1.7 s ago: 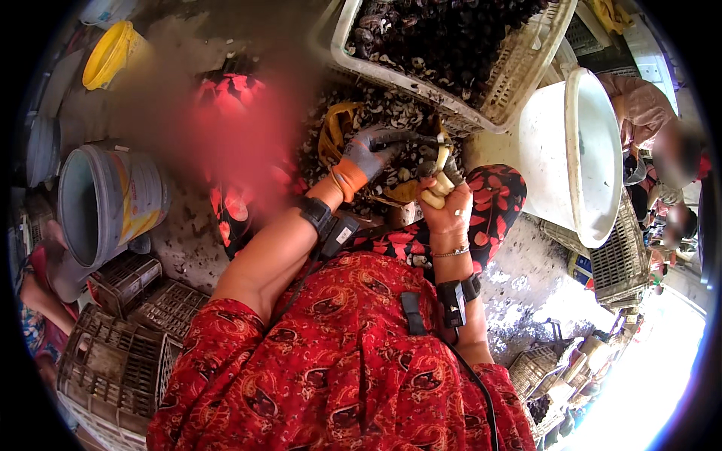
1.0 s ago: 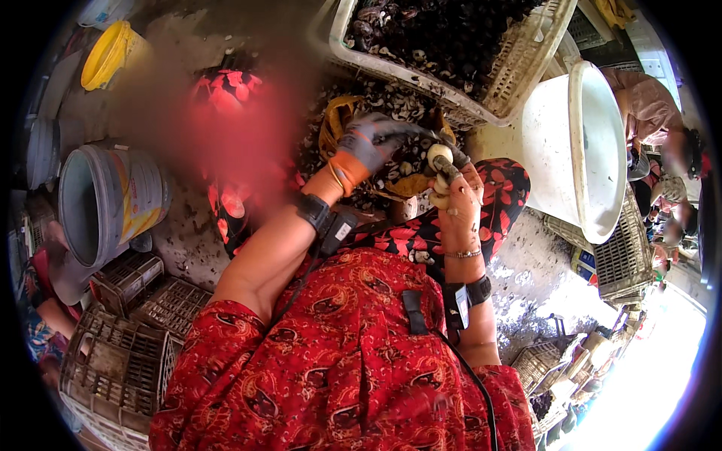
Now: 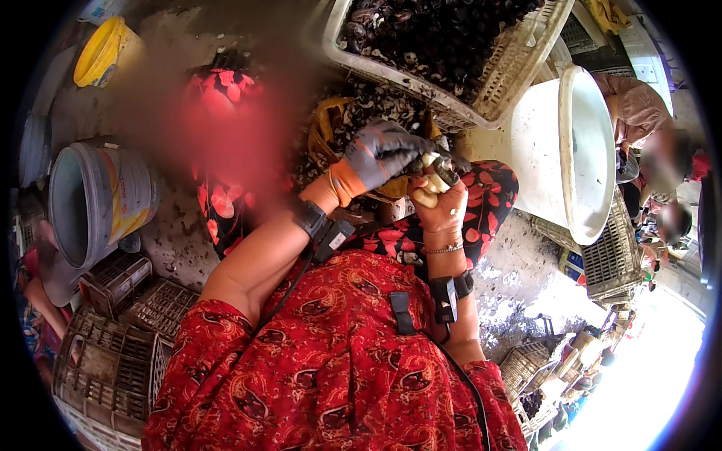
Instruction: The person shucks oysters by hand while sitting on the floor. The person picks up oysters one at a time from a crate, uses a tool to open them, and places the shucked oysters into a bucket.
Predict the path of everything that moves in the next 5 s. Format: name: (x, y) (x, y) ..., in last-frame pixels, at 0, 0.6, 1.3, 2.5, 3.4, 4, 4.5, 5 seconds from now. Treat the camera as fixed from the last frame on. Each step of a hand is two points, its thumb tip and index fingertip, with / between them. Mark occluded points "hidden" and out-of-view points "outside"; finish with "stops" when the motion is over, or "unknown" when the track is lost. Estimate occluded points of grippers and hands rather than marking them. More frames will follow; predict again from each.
small peeling knife: (438, 152) (425, 142) (401, 137) (381, 101) (410, 132) (419, 149) (434, 158) (404, 126)
water chestnut: hidden hidden hidden hidden (398, 161) (437, 158) (444, 164) (432, 161)
left hand: (404, 151)/(415, 141) (405, 154)/(414, 143) (389, 146)/(391, 136) (373, 116)/(372, 106) (397, 147)/(403, 139) (398, 150)/(403, 136) (402, 154)/(415, 140) (395, 146)/(407, 134)
right hand: (450, 165)/(440, 153) (446, 168)/(437, 156) (601, 172)/(606, 162) (419, 78)/(420, 71) (392, 175)/(399, 159) (425, 170)/(430, 151) (431, 173)/(436, 153) (422, 176)/(432, 151)

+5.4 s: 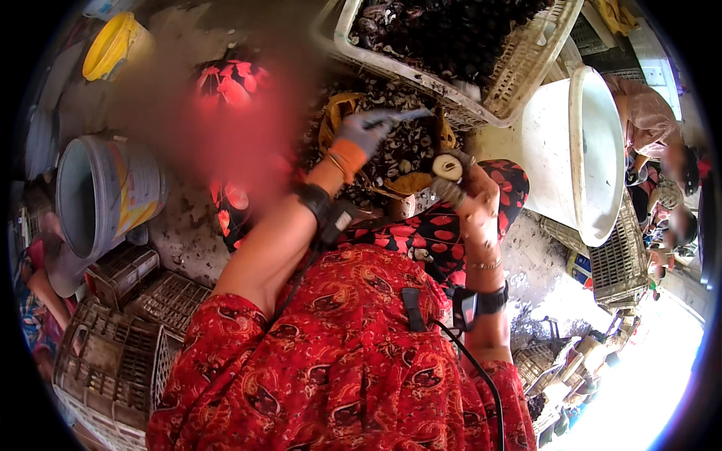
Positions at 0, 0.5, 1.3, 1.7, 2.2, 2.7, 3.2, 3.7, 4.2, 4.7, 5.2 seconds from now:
small peeling knife: (402, 116) (433, 135) (431, 147) (443, 144) (409, 117) (416, 125) (429, 132) (424, 148) (447, 161) (453, 169) (408, 116)
water chestnut: (447, 167) (464, 150) (438, 170) (431, 162) (439, 154) (455, 155) (472, 144) (396, 182) (447, 151) (449, 152) (445, 160)
left hand: (402, 137)/(410, 127) (402, 141)/(415, 126) (410, 153)/(418, 142) (433, 165)/(438, 142) (402, 133)/(408, 123) (411, 142)/(424, 131) (409, 143)/(417, 128) (410, 149)/(414, 137) (416, 149)/(437, 144) (413, 155)/(440, 151) (393, 127)/(407, 114)
right hand: (442, 178)/(449, 152) (453, 162)/(471, 140) (434, 191)/(437, 160) (422, 173)/(430, 152) (422, 165)/(430, 145) (444, 169)/(449, 150) (456, 154)/(468, 136) (405, 192)/(407, 170) (435, 168)/(445, 144) (443, 171)/(448, 143) (430, 172)/(446, 141)

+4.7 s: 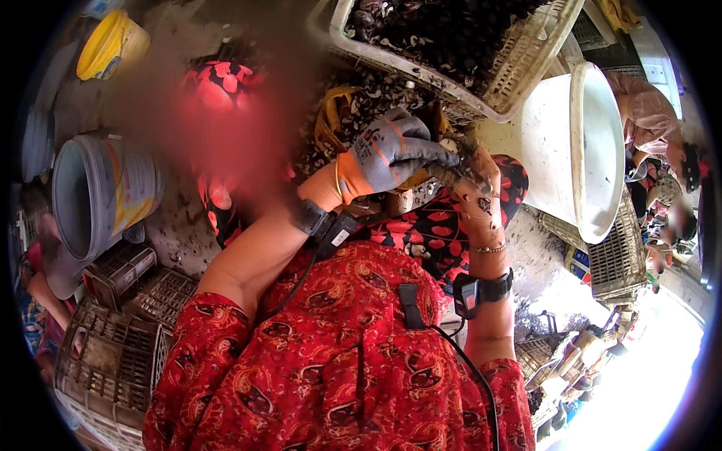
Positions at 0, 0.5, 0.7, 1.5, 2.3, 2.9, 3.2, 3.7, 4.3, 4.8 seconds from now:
small peeling knife: (453, 165) (407, 109) (449, 153) (459, 151) (427, 122) (448, 143) (448, 139) (441, 134) (423, 123) (412, 120)
left hand: (413, 150)/(441, 146) (391, 121)/(406, 108) (413, 145)/(433, 137) (417, 145)/(445, 141) (415, 138)/(429, 126) (417, 144)/(430, 132) (419, 142)/(430, 129) (412, 140)/(423, 127) (412, 135)/(420, 124) (404, 131)/(414, 120)
right hand: (443, 167)/(448, 138) (430, 168)/(446, 137) (430, 165)/(445, 137) (470, 155)/(460, 135) (457, 154)/(449, 138) (456, 157)/(453, 141) (457, 157)/(453, 138) (457, 154)/(450, 137) (455, 156)/(447, 139) (442, 154)/(443, 144)

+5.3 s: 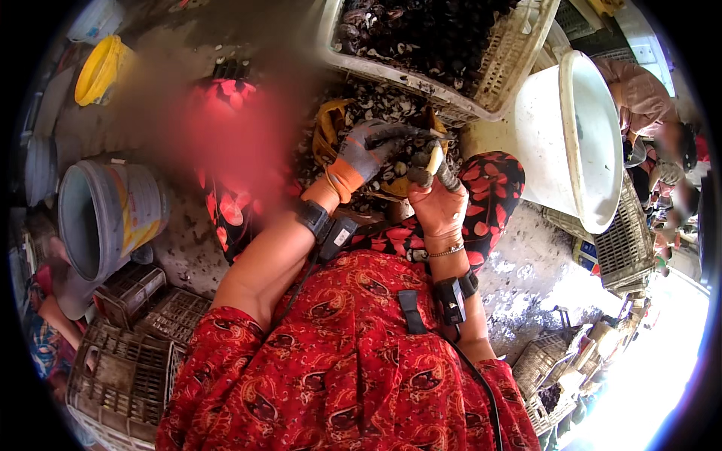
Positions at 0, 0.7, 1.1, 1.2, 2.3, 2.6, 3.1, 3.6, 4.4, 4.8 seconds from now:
small peeling knife: (413, 133) (400, 126) (399, 123) (400, 122) (416, 134) (422, 149) (426, 148) (444, 165) (419, 136) (404, 127)
water chestnut: hidden hidden hidden hidden (415, 159) (442, 152) (442, 159) (444, 154) (417, 162) (428, 156)
left hand: (403, 147)/(415, 135) (385, 139)/(386, 129) (384, 136)/(383, 127) (385, 134)/(386, 125) (402, 145)/(412, 138) (401, 148)/(406, 133) (410, 159)/(420, 146) (415, 162)/(429, 151) (409, 152)/(414, 137) (397, 136)/(405, 128)
right hand: (451, 170)/(441, 148) (470, 164)/(446, 144) (473, 80)/(476, 72) (469, 78)/(472, 64) (406, 174)/(413, 153) (427, 164)/(433, 144) (430, 171)/(432, 149) (428, 169)/(434, 146) (410, 171)/(420, 151) (414, 168)/(421, 147)

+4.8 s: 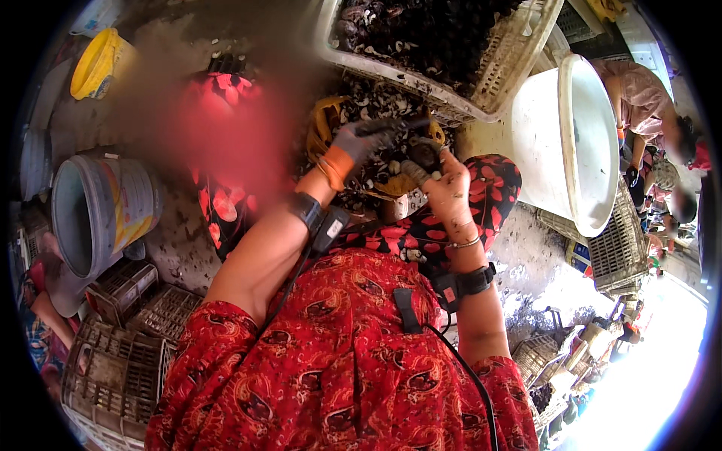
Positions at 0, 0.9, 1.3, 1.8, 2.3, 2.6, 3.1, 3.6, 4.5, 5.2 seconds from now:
small peeling knife: (399, 125) (407, 141) (419, 149) (432, 154) (389, 123) (418, 132) (418, 139) (409, 130) (440, 146) (425, 139)
water chestnut: (423, 154) (450, 149) (390, 181) (437, 156) (444, 152) (439, 180) (433, 179) (428, 182) stops
left hand: (393, 135)/(400, 127) (393, 149)/(396, 139) (398, 147)/(403, 136) (395, 151)/(413, 142) (371, 131)/(378, 124) (395, 141)/(413, 131) (394, 145)/(402, 131) (393, 142)/(403, 131) (403, 147)/(416, 136) (401, 147)/(413, 135)
right hand: (409, 166)/(417, 146) (444, 158)/(459, 137) (389, 189)/(393, 173) (420, 171)/(426, 145) (434, 162)/(437, 140) (450, 153)/(442, 141) (445, 156)/(442, 143) (441, 158)/(439, 145) (447, 156)/(442, 146) (441, 159)/(435, 152)

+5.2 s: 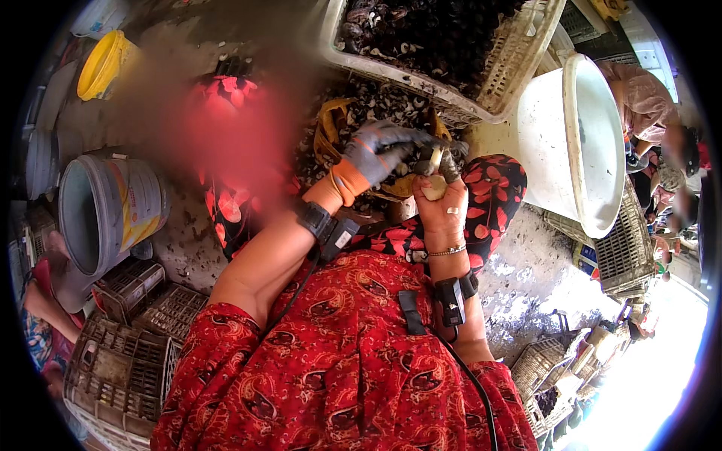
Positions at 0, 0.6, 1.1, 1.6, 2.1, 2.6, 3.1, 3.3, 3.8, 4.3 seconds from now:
small peeling knife: (431, 141) (442, 158) (441, 158) (439, 147) (437, 151) (423, 141) (423, 136) (425, 146) (421, 137) (387, 120)
water chestnut: (435, 158) (433, 164) (429, 164) (434, 160) (431, 162) (428, 159) (415, 150) (419, 160) (432, 153) hidden
left hand: (407, 149)/(419, 136) (407, 150)/(417, 141) (408, 155)/(417, 146) (408, 151)/(417, 139) (408, 151)/(415, 140) (401, 148)/(410, 138) (411, 153)/(416, 133) (409, 155)/(417, 136) (399, 142)/(407, 129) (377, 132)/(379, 123)
right hand: (447, 161)/(442, 153) (446, 163)/(442, 152) (446, 163)/(439, 156) (443, 166)/(439, 155) (444, 165)/(440, 157) (443, 166)/(440, 153) (436, 159)/(422, 154) (435, 157)/(416, 156) (427, 161)/(436, 140) (445, 150)/(432, 147)

